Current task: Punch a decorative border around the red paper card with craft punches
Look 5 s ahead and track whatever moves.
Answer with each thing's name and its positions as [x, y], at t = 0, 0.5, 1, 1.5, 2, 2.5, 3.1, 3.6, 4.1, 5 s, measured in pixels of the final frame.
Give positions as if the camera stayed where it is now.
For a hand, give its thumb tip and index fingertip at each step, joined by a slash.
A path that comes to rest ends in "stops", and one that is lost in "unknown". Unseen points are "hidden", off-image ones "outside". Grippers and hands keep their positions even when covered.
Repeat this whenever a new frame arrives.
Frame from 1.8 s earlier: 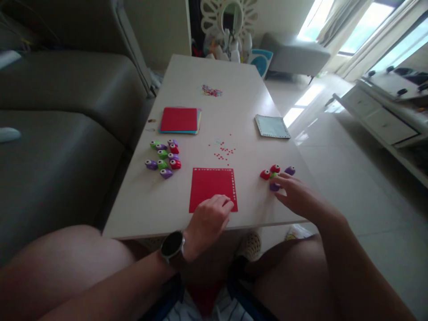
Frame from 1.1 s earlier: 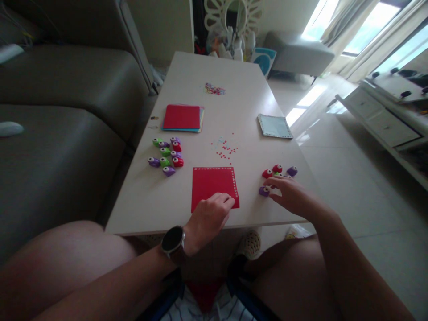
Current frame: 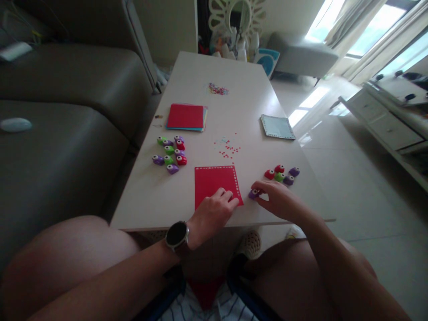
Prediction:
purple craft punch: [254, 193] [248, 195] [247, 195] [248, 195] [247, 194] [244, 198] [241, 196] [239, 193] [241, 192] [259, 186]
left hand: [231, 207]/[233, 206] [229, 205]/[233, 204] [229, 205]/[233, 204] [228, 206]/[233, 205] [228, 206]/[232, 204] [229, 209]/[232, 207] [229, 207]/[235, 203] [229, 207]/[245, 195] [228, 208]/[243, 195] [228, 212]/[233, 208]
right hand: [259, 198]/[253, 194] [250, 199]/[247, 198] [248, 199]/[246, 198] [249, 199]/[246, 197] [247, 198]/[244, 197] [243, 198]/[242, 199] [240, 197]/[239, 197] [241, 197]/[241, 195] [241, 196]/[241, 191] [257, 190]/[251, 186]

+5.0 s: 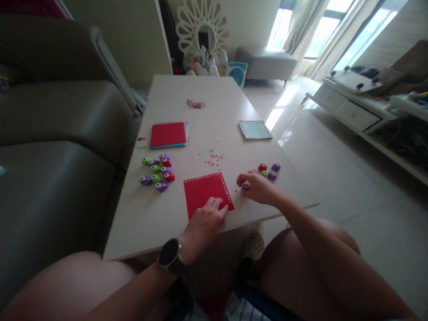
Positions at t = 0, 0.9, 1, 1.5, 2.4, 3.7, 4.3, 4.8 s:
purple craft punch: [246, 186] [244, 185] [235, 192] [193, 186] hidden [173, 179] stops
red craft punch: [253, 172] [253, 172] [253, 172] [253, 172] hidden [255, 174] [245, 186] [236, 196]
left hand: [222, 217]/[226, 212] [224, 215]/[230, 206] [224, 207]/[224, 193] [198, 188]/[198, 185] [192, 186]/[192, 182] [222, 228]/[233, 217] [223, 223]/[226, 226] [224, 213]/[224, 218]
right hand: [246, 191]/[239, 188] [246, 190]/[237, 184] [237, 197]/[230, 192] [225, 203]/[220, 197] [243, 180]/[241, 181] [257, 171]/[254, 168] [247, 188]/[243, 190] [237, 199]/[237, 199]

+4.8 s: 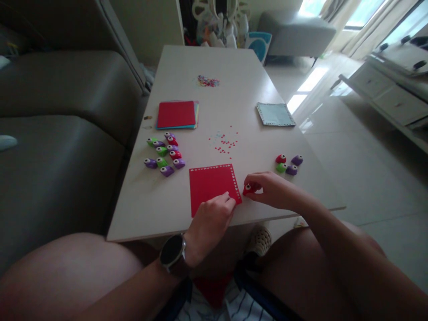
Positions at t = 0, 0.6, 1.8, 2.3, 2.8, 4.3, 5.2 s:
red paper card with punched border: [213, 187] [214, 187] [216, 186] [216, 186] [217, 186] [219, 186] [220, 174]
red craft punch: [249, 189] [247, 192] [242, 197] [245, 192] [244, 189] [239, 183] [244, 188]
left hand: [233, 206]/[232, 211] [232, 207]/[232, 210] [232, 210]/[235, 212] [232, 211]/[242, 203] [234, 213]/[244, 206] [224, 216]/[249, 204] [227, 198]/[235, 190]
right hand: [248, 193]/[248, 193] [247, 198]/[247, 198] [243, 199]/[237, 203] [244, 201]/[241, 197] [245, 202]/[239, 194] [242, 200]/[236, 190] [240, 199]/[238, 195]

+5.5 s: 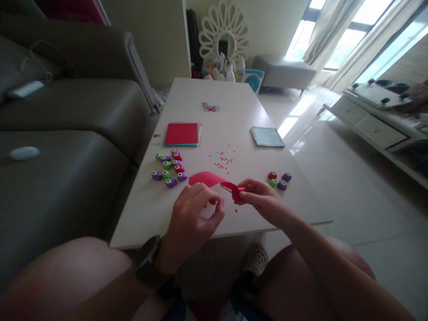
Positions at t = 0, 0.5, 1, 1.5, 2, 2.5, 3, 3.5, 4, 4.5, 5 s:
red paper card with punched border: [210, 181] [201, 179] [216, 164] [241, 183] [242, 180] [251, 173] [227, 194] [193, 201] [196, 201] [190, 168] [205, 191]
red craft punch: [239, 195] [235, 193] [232, 202] [230, 199] [228, 200] [233, 193] [243, 193] [250, 193] [248, 197] [247, 193] [252, 193]
left hand: [219, 199]/[219, 207] [227, 210]/[231, 206] [230, 210]/[228, 197] [231, 206]/[228, 193] [224, 203]/[225, 195] [229, 203]/[225, 189] [219, 210]/[215, 189] [213, 234]/[223, 202] [206, 219]/[222, 207] [180, 170]/[176, 155] [191, 183]/[193, 173]
right hand: [239, 194]/[237, 191] [239, 195]/[234, 186] [236, 201]/[228, 188] [236, 198]/[229, 191] [234, 198]/[229, 191] [236, 192]/[234, 188] [238, 199]/[230, 197] [249, 193]/[241, 190] [251, 200]/[243, 200] [243, 197]/[234, 191] [244, 184]/[238, 176]

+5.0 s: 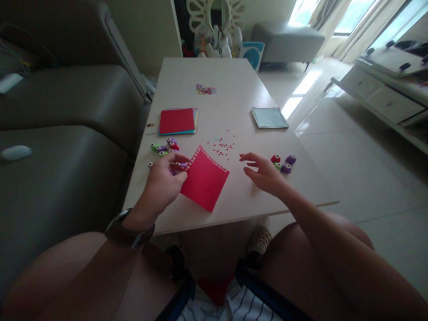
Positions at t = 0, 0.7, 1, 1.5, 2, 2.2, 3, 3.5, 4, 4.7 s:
red paper card with punched border: [204, 179] [229, 192] [229, 191] [228, 191] [220, 194] [218, 195] [209, 196] stops
red craft punch: [254, 178] [260, 177] [260, 176] [263, 174] [263, 174] [261, 175] [258, 178] [235, 187] [200, 181] hidden
left hand: [189, 171]/[190, 161] [211, 203]/[228, 193] [211, 204]/[227, 195] [213, 203]/[226, 195] [212, 200]/[220, 192] [214, 203]/[224, 192] [213, 205]/[220, 199] [225, 198]/[231, 181] [199, 184]/[203, 184] [187, 185]/[192, 178]
right hand: [246, 169]/[239, 162] [262, 164]/[254, 163] [261, 173]/[261, 171] [265, 178]/[258, 173] [262, 177]/[259, 173] [260, 178]/[258, 174] [259, 180]/[257, 178] [239, 191]/[234, 189] [239, 182]/[235, 179] [270, 171]/[264, 166]

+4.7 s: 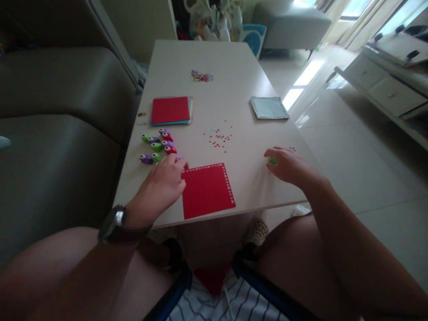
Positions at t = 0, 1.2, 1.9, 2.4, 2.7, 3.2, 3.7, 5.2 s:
red paper card with punched border: [207, 190] [204, 209] [204, 214] [206, 212] [207, 212] [207, 213] stops
green craft punch: [273, 160] [248, 177] [233, 182] [233, 183] [233, 183] [233, 183] [233, 183] [225, 186]
left hand: [182, 178]/[187, 171] [209, 189]/[209, 181] [210, 183]/[212, 187] [212, 182]/[212, 186] [212, 182]/[211, 186] [212, 182]/[212, 186] [212, 182]/[212, 186] [221, 195]/[219, 192]
right hand: [269, 163]/[263, 158] [251, 179]/[248, 179] [238, 185]/[233, 184] [237, 186]/[232, 185] [237, 187]/[232, 185] [237, 186]/[232, 185] [236, 186]/[232, 185] [228, 183]/[227, 185]

